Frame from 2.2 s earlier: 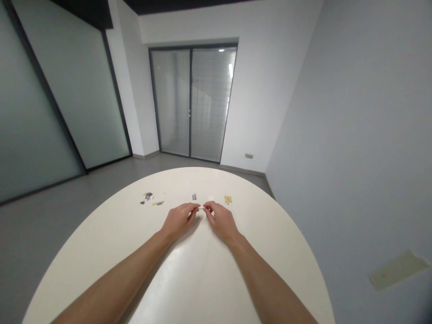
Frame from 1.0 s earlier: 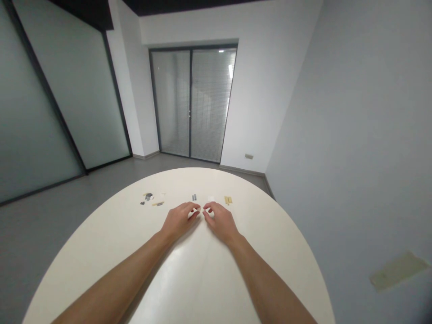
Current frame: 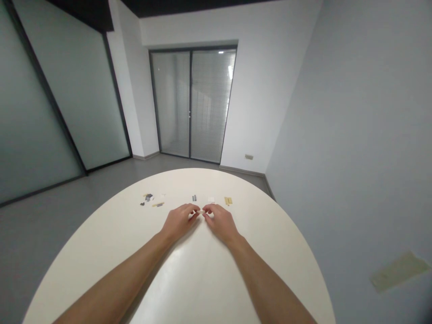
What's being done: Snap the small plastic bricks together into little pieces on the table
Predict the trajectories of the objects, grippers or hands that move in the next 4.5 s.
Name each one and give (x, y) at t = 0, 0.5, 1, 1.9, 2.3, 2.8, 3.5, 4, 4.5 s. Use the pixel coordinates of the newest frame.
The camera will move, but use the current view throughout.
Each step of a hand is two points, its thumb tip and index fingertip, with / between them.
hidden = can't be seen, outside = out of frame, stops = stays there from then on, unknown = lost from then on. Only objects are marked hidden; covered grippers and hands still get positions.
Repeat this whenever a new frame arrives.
small white brick piece: (201, 211) (202, 213) (202, 212) (203, 213) (203, 212) (202, 215) (211, 209) (213, 200) (211, 200)
right hand: (205, 214)/(203, 211) (207, 214)/(204, 213) (206, 214)/(204, 213) (204, 217)/(203, 212) (205, 215)/(205, 212) (206, 216)/(205, 216) (216, 210)/(214, 209) (216, 199)/(216, 198) (213, 199)/(215, 199)

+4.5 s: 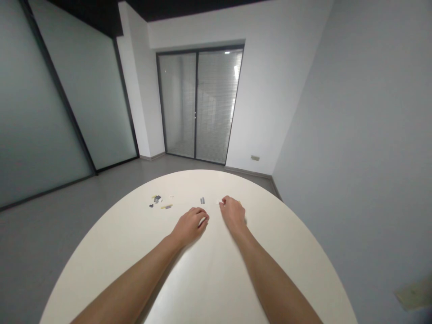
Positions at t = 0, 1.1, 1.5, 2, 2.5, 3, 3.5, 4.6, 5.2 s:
thin tan brick piece: (165, 207) (165, 207) hidden hidden hidden (180, 205) (206, 217) (210, 213) (210, 212)
left hand: (206, 221)/(209, 221) (196, 212)/(198, 209) (184, 209)/(176, 199) (181, 208)/(180, 202) (172, 205)/(174, 206) (179, 206)/(180, 204) (201, 218)/(204, 217) stops
right hand: (222, 202)/(223, 202) (221, 215)/(221, 214) (221, 216)/(221, 214) (221, 216)/(221, 214) (222, 217)/(221, 214) (222, 216)/(221, 214) (212, 221)/(211, 219) (215, 215)/(213, 214) (215, 214)/(214, 213)

